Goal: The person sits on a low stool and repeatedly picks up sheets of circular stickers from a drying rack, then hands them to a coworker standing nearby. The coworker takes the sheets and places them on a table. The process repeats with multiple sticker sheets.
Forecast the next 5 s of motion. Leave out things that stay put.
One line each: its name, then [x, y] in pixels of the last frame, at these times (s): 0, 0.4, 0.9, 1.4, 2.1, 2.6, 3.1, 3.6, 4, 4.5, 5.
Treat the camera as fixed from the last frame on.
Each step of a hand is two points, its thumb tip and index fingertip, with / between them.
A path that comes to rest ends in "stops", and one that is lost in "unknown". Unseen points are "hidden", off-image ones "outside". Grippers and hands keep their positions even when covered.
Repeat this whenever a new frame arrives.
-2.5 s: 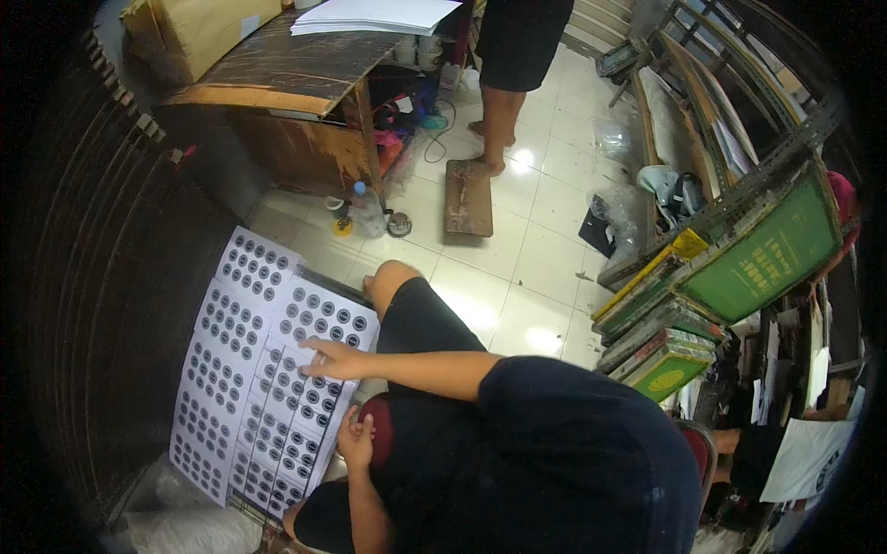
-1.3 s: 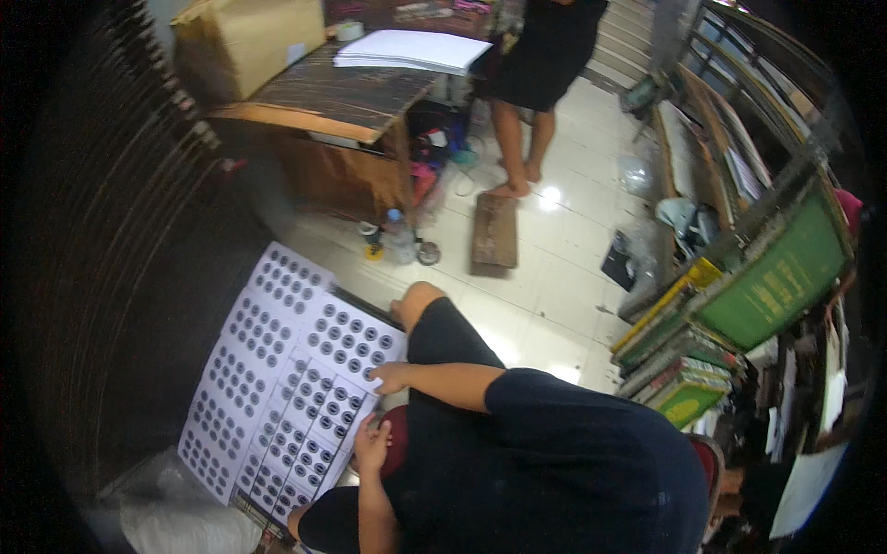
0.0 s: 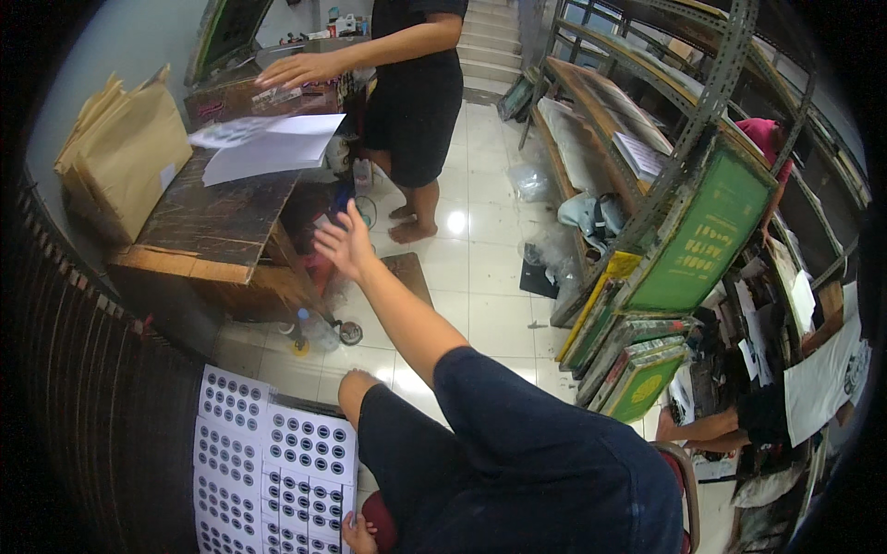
white sheet of round black stickers: [236, 132] [236, 132] [245, 181] [241, 192] [272, 385] [280, 432] [284, 519] [293, 513] [307, 504] stops
left hand: [360, 514]/[352, 510] [360, 521]/[353, 516] [358, 520]/[348, 516] [359, 520]/[356, 516] [326, 498]/[303, 486] [322, 516]/[305, 514] outside [328, 538]/[323, 543] [356, 518]/[359, 525] [360, 513]/[358, 515] [365, 514]/[362, 519]
right hand: [354, 201]/[340, 214] [307, 159]/[299, 179] [275, 176]/[273, 183] [263, 203]/[263, 191] [332, 466]/[320, 448] [371, 512]/[348, 495] [394, 437]/[385, 421] [389, 431]/[379, 417] stops

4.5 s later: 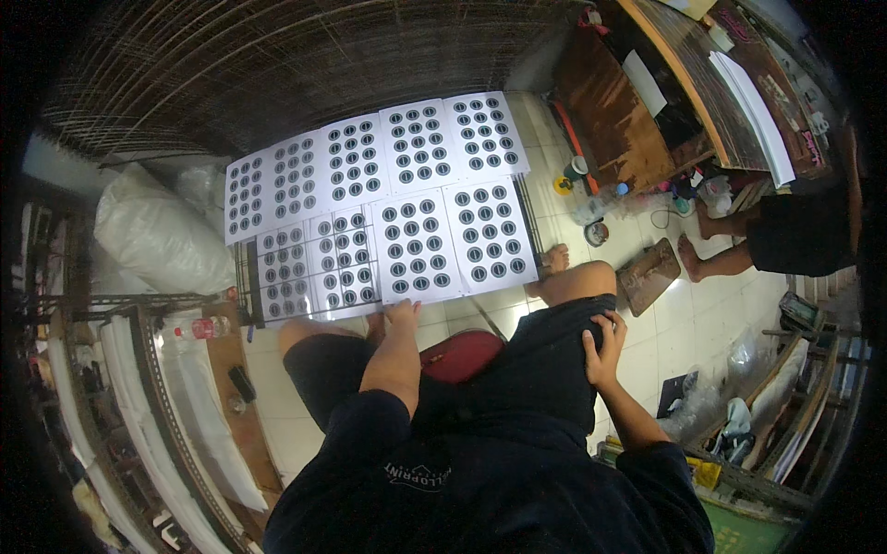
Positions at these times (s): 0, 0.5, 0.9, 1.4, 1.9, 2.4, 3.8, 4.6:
white sheet of round black stickers: hidden hidden [785, 74] [729, 110] [734, 156] [674, 226] [330, 260] [344, 267]
left hand: [416, 303]/[410, 300] [418, 308]/[409, 306] [387, 281]/[379, 280] [393, 272]/[380, 269] [464, 267]/[454, 248] [558, 295]/[558, 271] [329, 299]/[315, 293] [348, 306]/[336, 303]
right hand: [587, 333]/[596, 319] [587, 335]/[594, 321] [728, 214]/[716, 208] [773, 157]/[759, 142] [720, 218]/[717, 198] [606, 332]/[637, 298] [574, 327]/[582, 310] [587, 342]/[595, 325]

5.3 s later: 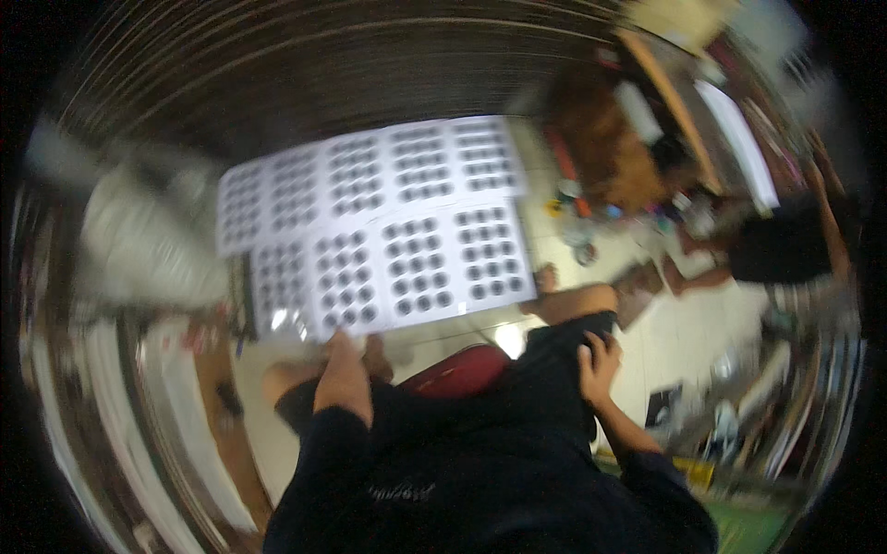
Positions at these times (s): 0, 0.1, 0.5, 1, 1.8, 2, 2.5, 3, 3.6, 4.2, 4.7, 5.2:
white sheet of round black stickers: hidden hidden hidden hidden [725, 138] [721, 149] [711, 182] [463, 178] [267, 290] [288, 292] [292, 292] [281, 289]
left hand: [347, 321]/[338, 318] [345, 313]/[338, 309] [374, 305]/[362, 291] [392, 324]/[377, 303] [417, 324]/[395, 303] [441, 324]/[419, 298] [523, 340]/[503, 291] [407, 311]/[396, 287] [267, 341]/[259, 338] [289, 339]/[281, 336] [292, 341]/[288, 346] [312, 366]/[297, 354]
right hand: [582, 349]/[590, 334] [573, 345]/[584, 329] [574, 351]/[582, 335] [722, 253]/[707, 244] [752, 174]/[745, 169] [741, 189]/[737, 177] [719, 243]/[715, 224] [453, 342]/[459, 304] [607, 302]/[609, 295] [611, 296]/[610, 291] [610, 297]/[615, 284] [513, 87]/[521, 55]

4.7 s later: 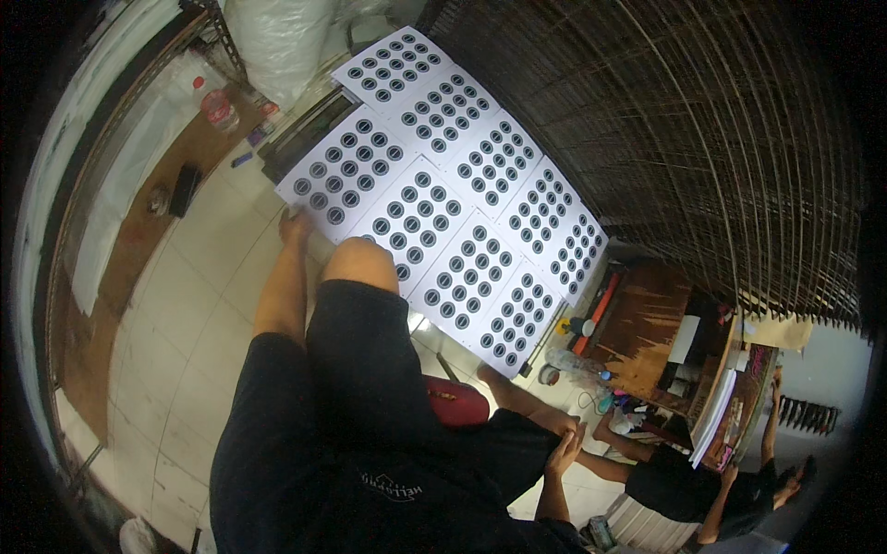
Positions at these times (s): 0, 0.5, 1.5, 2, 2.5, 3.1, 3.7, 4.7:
white sheet of round black stickers: hidden hidden hidden [751, 427] [751, 427] [683, 411] [616, 280] [584, 253]
left hand: [303, 207]/[291, 204] [373, 292]/[364, 262] [429, 333]/[428, 315] [449, 390]/[451, 352] [444, 413]/[455, 382] [472, 428]/[486, 401] [403, 342]/[399, 317] [398, 336]/[387, 308]
right hand: [572, 432]/[577, 426] [697, 290]/[718, 282] [459, 348]/[473, 329] [595, 382]/[597, 374] [694, 479]/[698, 453] [653, 475]/[656, 467] [604, 324]/[609, 320] [566, 286]/[568, 287]

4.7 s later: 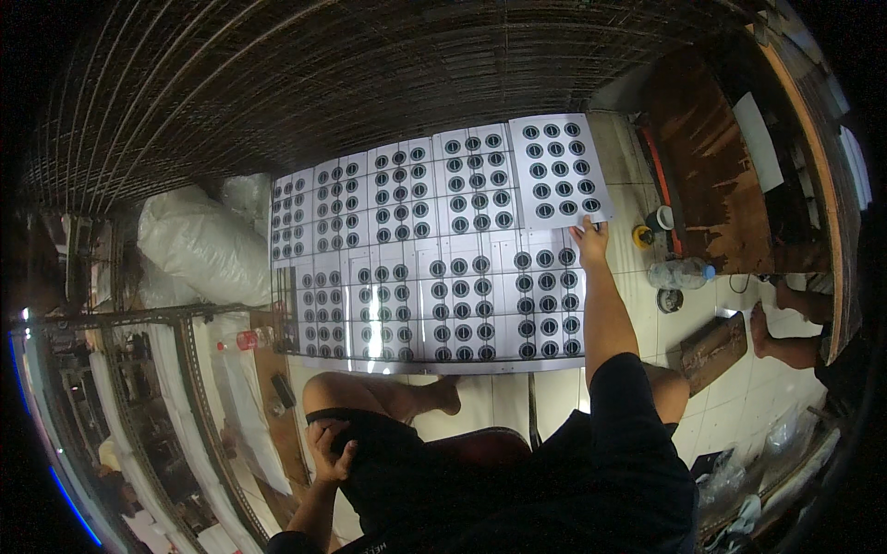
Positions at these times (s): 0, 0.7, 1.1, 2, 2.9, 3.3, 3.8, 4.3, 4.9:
white sheet of round black stickers: hidden hidden hidden hidden hidden hidden hidden [657, 422] [464, 241]
left hand: [357, 442]/[345, 426] [359, 439]/[351, 426] [403, 429]/[382, 403] [480, 441]/[473, 398] [483, 403]/[473, 366] [479, 403]/[468, 369] [482, 404]/[473, 370] [558, 440]/[549, 396] [455, 286]/[444, 271]
right hand: [584, 215]/[592, 211] [589, 264]/[589, 266] [610, 294]/[606, 287] [586, 369]/[595, 352] unknown

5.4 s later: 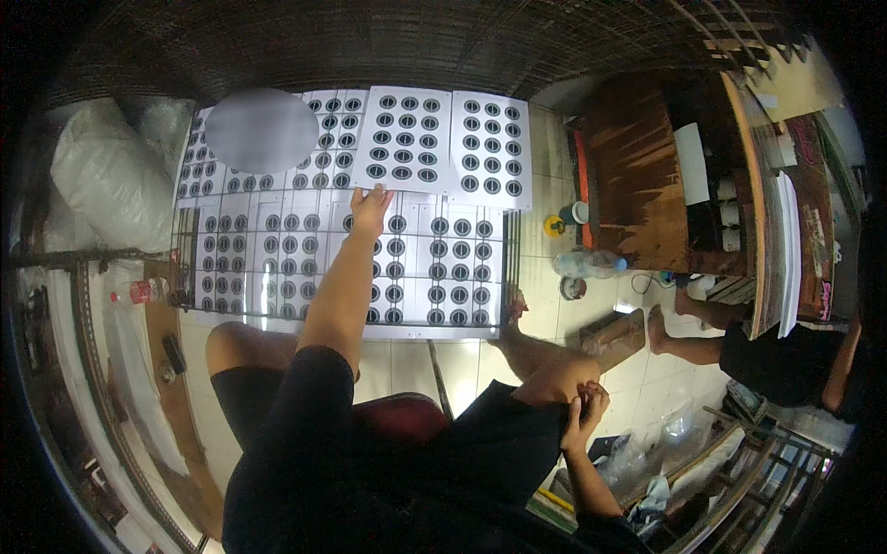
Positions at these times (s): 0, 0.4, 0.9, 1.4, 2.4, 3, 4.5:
white sheet of round black stickers: hidden hidden hidden hidden hidden [862, 280] [609, 397]
left hand: [382, 187]/[370, 179] [381, 198]/[374, 190] [384, 196]/[376, 189] [383, 200]/[372, 191] [423, 293]/[419, 266] [371, 342]/[363, 309] [502, 424]/[499, 382]
right hand: [577, 398]/[584, 384] [579, 396]/[587, 381] [579, 396]/[587, 383] [580, 397]/[586, 385] [568, 392]/[571, 386] [743, 342]/[745, 333] [539, 409]/[559, 373]

